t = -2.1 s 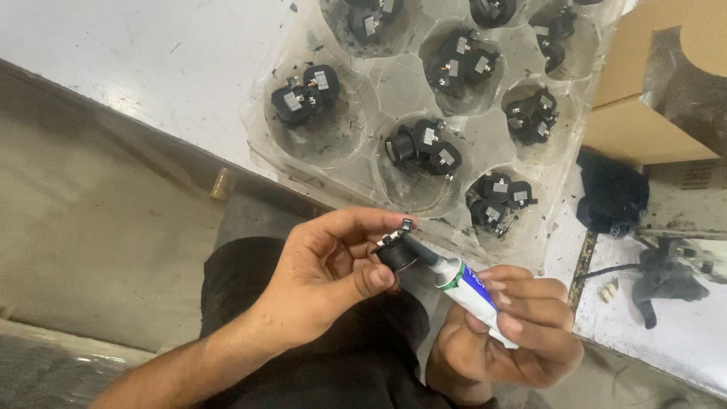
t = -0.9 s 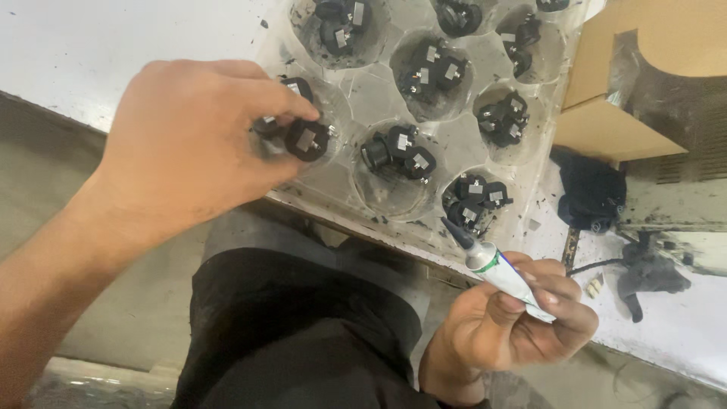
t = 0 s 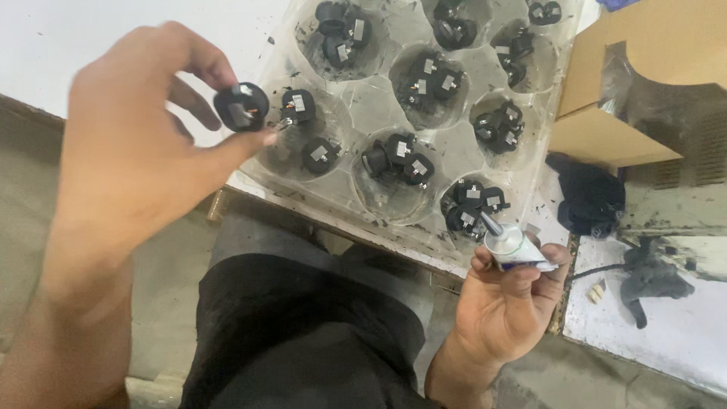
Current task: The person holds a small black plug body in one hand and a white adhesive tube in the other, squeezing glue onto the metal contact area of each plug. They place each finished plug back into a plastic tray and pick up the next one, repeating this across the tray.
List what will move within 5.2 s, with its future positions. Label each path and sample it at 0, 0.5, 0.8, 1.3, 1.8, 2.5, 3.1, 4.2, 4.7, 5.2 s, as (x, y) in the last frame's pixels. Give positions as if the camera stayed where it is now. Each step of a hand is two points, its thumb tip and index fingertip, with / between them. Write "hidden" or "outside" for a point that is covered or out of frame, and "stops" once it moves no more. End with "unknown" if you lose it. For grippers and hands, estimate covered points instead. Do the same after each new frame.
white adhesive tube: (513, 247) (443, 286) (446, 292) (434, 289) (435, 284) (448, 290) (447, 290) (495, 272) (491, 278) (468, 274)
small black plug body: (242, 107) (336, 210) (354, 229) (357, 228) (358, 224) (382, 256) (377, 256) (272, 140) stops
small black plug body: (296, 106) (296, 106) (296, 106) (296, 106) (296, 106) (296, 106) (296, 106) (296, 106) (309, 105) (323, 105)
left hand: (252, 133)/(227, 91) (338, 229)/(341, 177) (342, 252)/(362, 197) (350, 252)/(367, 196) (352, 246)/(362, 194) (372, 272)/(390, 224) (358, 270)/(385, 230) (318, 123)/(272, 91) (326, 98)/(311, 73) (332, 115)/(313, 88)
right hand: (533, 272)/(547, 256) (462, 283)/(492, 297) (457, 297)/(487, 313) (450, 287)/(473, 307) (450, 281)/(475, 300) (465, 291)/(499, 315) (464, 293)/(495, 310) (511, 286)/(537, 299) (502, 294)/(530, 305) (479, 288)/(505, 298)

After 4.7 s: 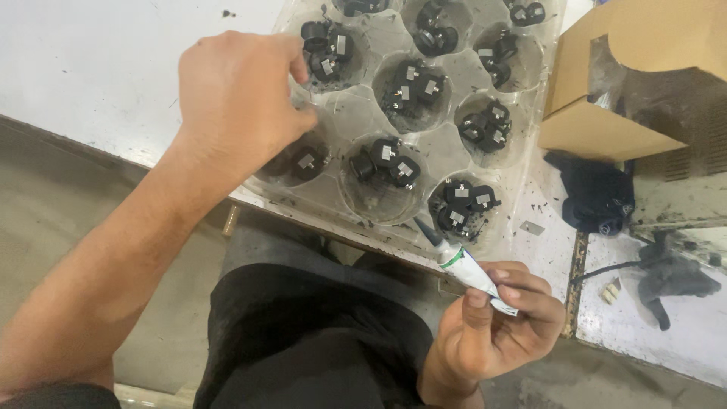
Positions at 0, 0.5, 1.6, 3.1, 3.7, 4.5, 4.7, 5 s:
white adhesive tube: (468, 270) (449, 268) (439, 289) (443, 282) (426, 275) (489, 296) (485, 287) (493, 268)
small black plug body: (294, 116) (304, 115) (356, 230) (382, 249) (363, 243) (293, 106) (289, 116) (287, 118)
left hand: (306, 108)/(290, 86) (313, 123)/(293, 100) (349, 247)/(359, 199) (372, 266)/(390, 222) (340, 255)/(366, 221) (271, 105)/(303, 84) (266, 112)/(302, 105) (293, 94)/(312, 71)
right hand: (478, 285)/(507, 296) (459, 282)/(485, 290) (452, 290)/(481, 311) (460, 284)/(486, 307) (436, 277)/(465, 299) (506, 309)/(540, 315) (505, 299)/(532, 308) (514, 283)/(543, 288)

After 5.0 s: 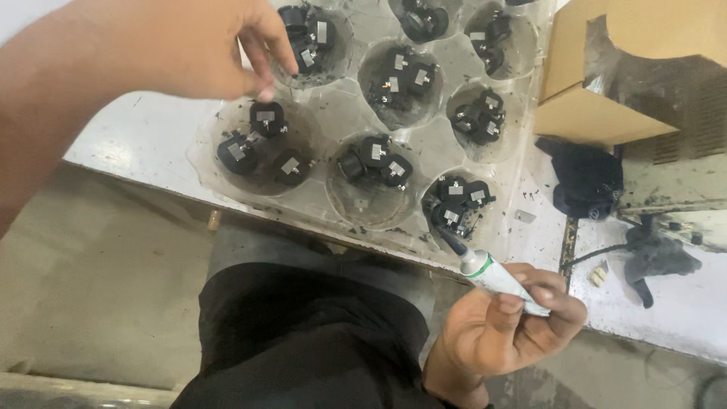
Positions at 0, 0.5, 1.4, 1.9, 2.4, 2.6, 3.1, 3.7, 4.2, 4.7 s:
white adhesive tube: (493, 276) (499, 277) (463, 321) (431, 321) (437, 328) (437, 325) (470, 327) (451, 313) (458, 309) (498, 295)
small black plug body: (304, 57) (317, 107) (350, 238) (355, 260) (357, 264) (359, 260) (380, 273) (380, 271) (370, 256) (296, 53)
left hand: (271, 92)/(291, 66) (319, 68)/(297, 30) (372, 265)/(365, 199) (353, 275)/(356, 228) (355, 280)/(363, 234) (354, 278)/(363, 231) (379, 298)/(386, 241) (364, 292)/(391, 248) (362, 277)/(377, 229) (282, 71)/(307, 21)
right hand: (515, 292)/(544, 296) (514, 291)/(533, 288) (473, 331)/(506, 330) (441, 328)/(472, 335) (447, 333)/(479, 345) (453, 328)/(480, 341) (484, 334)/(513, 344) (464, 316)/(494, 333) (475, 321)/(506, 327) (507, 312)/(539, 319)

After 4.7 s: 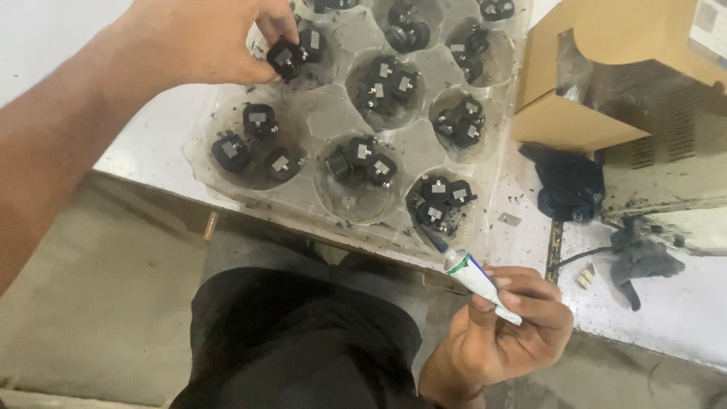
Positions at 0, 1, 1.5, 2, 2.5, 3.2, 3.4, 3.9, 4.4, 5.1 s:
white adhesive tube: (473, 277) (477, 261) (467, 252) (431, 274) (420, 277) (414, 277) (414, 278) (430, 276) (425, 283) (418, 279)
small black plug body: (285, 58) (305, 78) stops
small black plug body: hidden hidden (295, 80) (330, 210) (347, 218) (349, 224) (348, 224) (351, 238) (364, 253) (355, 248)
left hand: (272, 75)/(296, 30) (268, 35)/(325, 14) (308, 109)/(287, 69) (340, 225)/(330, 182) (341, 237)/(351, 184) (344, 246)/(355, 195) (343, 247)/(353, 195) (356, 263)/(357, 210) (355, 274)/(371, 233) (346, 260)/(366, 226)
right hand: (480, 291)/(512, 300) (490, 269)/(514, 277) (477, 262)/(507, 265) (442, 276)/(474, 288) (431, 280)/(463, 299) (419, 286)/(456, 301) (418, 286)/(453, 305) (440, 292)/(481, 307) (439, 286)/(478, 309) (433, 287)/(470, 306)

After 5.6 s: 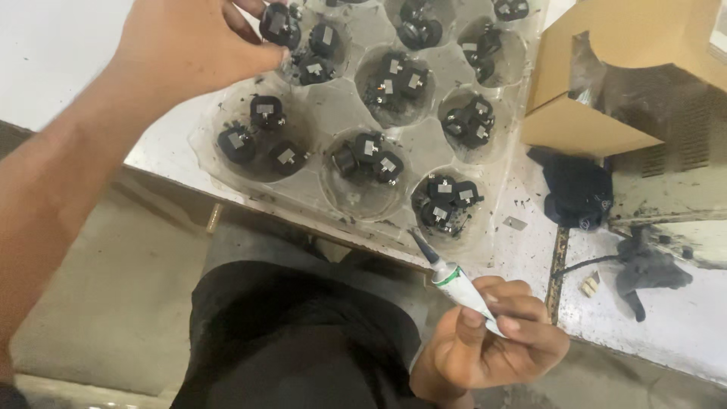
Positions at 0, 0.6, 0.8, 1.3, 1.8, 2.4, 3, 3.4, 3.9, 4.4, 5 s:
white adhesive tube: (461, 291) (458, 290) (449, 289) (495, 294) (468, 287) (437, 290) (435, 285) (434, 286) (449, 278) (436, 280) (436, 284)
small black plug body: (279, 26) (283, 52) (282, 51) (280, 46) stops
small black plug body: (324, 39) (324, 39) (331, 35) (355, 23) (357, 200) (359, 219) (367, 225) (364, 223) (375, 238) (379, 245) (375, 246)
left hand: (284, 53)/(275, 11) (298, 47)/outside (339, 49)/(314, 6) (340, 49)/(340, 20) (360, 232)/(362, 184) (361, 235)/(371, 184) (361, 248)/(380, 194) (362, 245)/(373, 192) (371, 260)/(382, 210) (373, 265)/(388, 225) (355, 254)/(385, 230)
right hand: (476, 306)/(516, 325) (471, 300)/(505, 318) (461, 302)/(497, 319) (502, 310)/(543, 294) (472, 291)/(495, 302) (444, 294)/(470, 302) (443, 282)/(467, 299) (442, 285)/(465, 299) (459, 284)/(486, 297) (448, 281)/(474, 294) (445, 284)/(468, 297)

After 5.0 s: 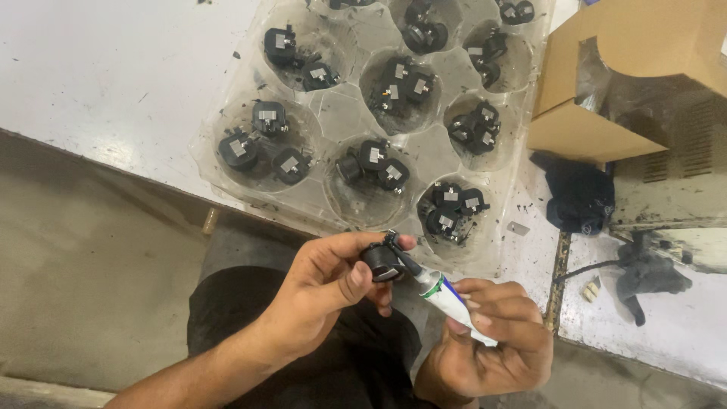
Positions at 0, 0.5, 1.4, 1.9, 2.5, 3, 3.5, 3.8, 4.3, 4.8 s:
white adhesive tube: (448, 300) (482, 318) (509, 331) (512, 313) (506, 283) (462, 304) (461, 298) (462, 299) (455, 300) (478, 306)
small black plug body: (384, 260) (353, 65) hidden hidden (330, 41) stops
small black plug body: (387, 94) (387, 94) (387, 94) (418, 88) (388, 242) (392, 240) (392, 240) (390, 238) (394, 250) (411, 268)
left hand: (364, 269)/(394, 242) (346, 96)/(347, 42) (407, 97)/(373, 66) (419, 111)/(420, 84) (399, 269)/(407, 215) (387, 256)/(403, 212) (387, 261)/(402, 213) (387, 260)/(401, 212) (396, 274)/(401, 223) (401, 286)/(414, 241)
right hand: (458, 301)/(481, 314) (497, 333)/(526, 337) (522, 346)/(547, 351) (531, 323)/(555, 325) (522, 296)/(534, 287) (466, 303)/(492, 319) (470, 294)/(492, 310) (474, 293)/(496, 310) (469, 300)/(492, 309) (494, 309)/(517, 318)

